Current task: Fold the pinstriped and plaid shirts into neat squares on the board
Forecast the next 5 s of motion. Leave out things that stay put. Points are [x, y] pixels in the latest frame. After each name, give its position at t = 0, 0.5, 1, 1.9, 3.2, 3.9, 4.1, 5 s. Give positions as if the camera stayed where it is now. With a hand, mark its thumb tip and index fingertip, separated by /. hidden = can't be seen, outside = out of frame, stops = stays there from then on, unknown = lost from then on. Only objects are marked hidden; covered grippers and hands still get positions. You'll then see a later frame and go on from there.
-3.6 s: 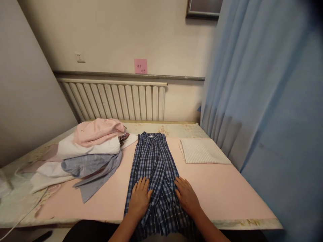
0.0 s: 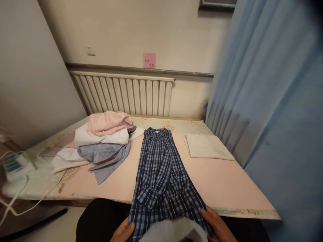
blue plaid shirt: [163, 176] [161, 170] [160, 165] [158, 162] stops

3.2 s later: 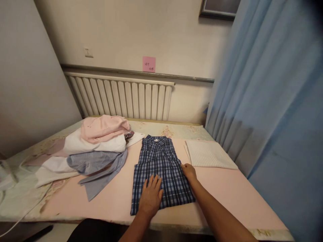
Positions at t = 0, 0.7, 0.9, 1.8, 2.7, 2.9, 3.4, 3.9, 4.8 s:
right hand: [182, 164]/[182, 169] [189, 183]/[187, 180] [190, 184]/[188, 179] [192, 186]/[189, 181] [192, 187]/[190, 183] stops

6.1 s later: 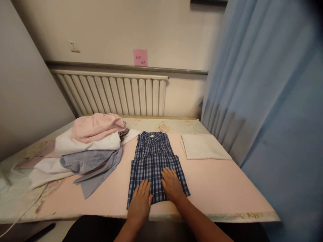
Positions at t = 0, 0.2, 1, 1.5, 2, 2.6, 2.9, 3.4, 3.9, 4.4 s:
left hand: [149, 194]/[151, 183] [145, 196]/[147, 189] [140, 194]/[144, 192] [139, 194]/[144, 193] [149, 206]/[152, 194] [159, 200]/[159, 185] [157, 199]/[158, 185] [154, 203]/[155, 189] [159, 196]/[159, 182] [156, 199]/[157, 185]

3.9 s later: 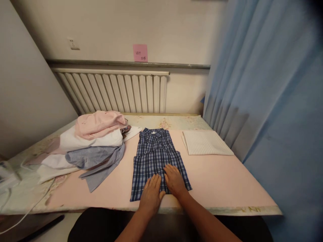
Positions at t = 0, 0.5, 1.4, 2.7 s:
left hand: [161, 190]/[161, 177] [158, 193]/[159, 180] [153, 201]/[156, 188] [139, 164]/[140, 162]
right hand: [167, 174]/[163, 168] [167, 174]/[163, 168] [167, 174]/[163, 169] [180, 156]/[179, 158]

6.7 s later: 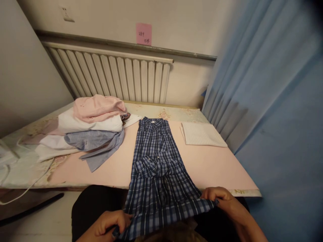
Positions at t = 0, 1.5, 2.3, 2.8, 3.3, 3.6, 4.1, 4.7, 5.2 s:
blue plaid shirt: [159, 173] [154, 149] stops
right hand: [211, 199]/[215, 207] [164, 157]/[164, 150] stops

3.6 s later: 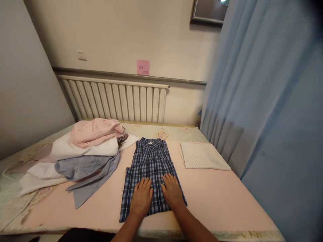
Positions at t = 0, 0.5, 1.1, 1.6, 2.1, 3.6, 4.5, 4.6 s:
right hand: [163, 184]/[162, 177] [164, 184]/[163, 177] [163, 184]/[163, 177] [164, 185]/[162, 177] [175, 166]/[175, 168] [178, 177]/[175, 174] [185, 193]/[183, 186] [186, 193]/[184, 186]

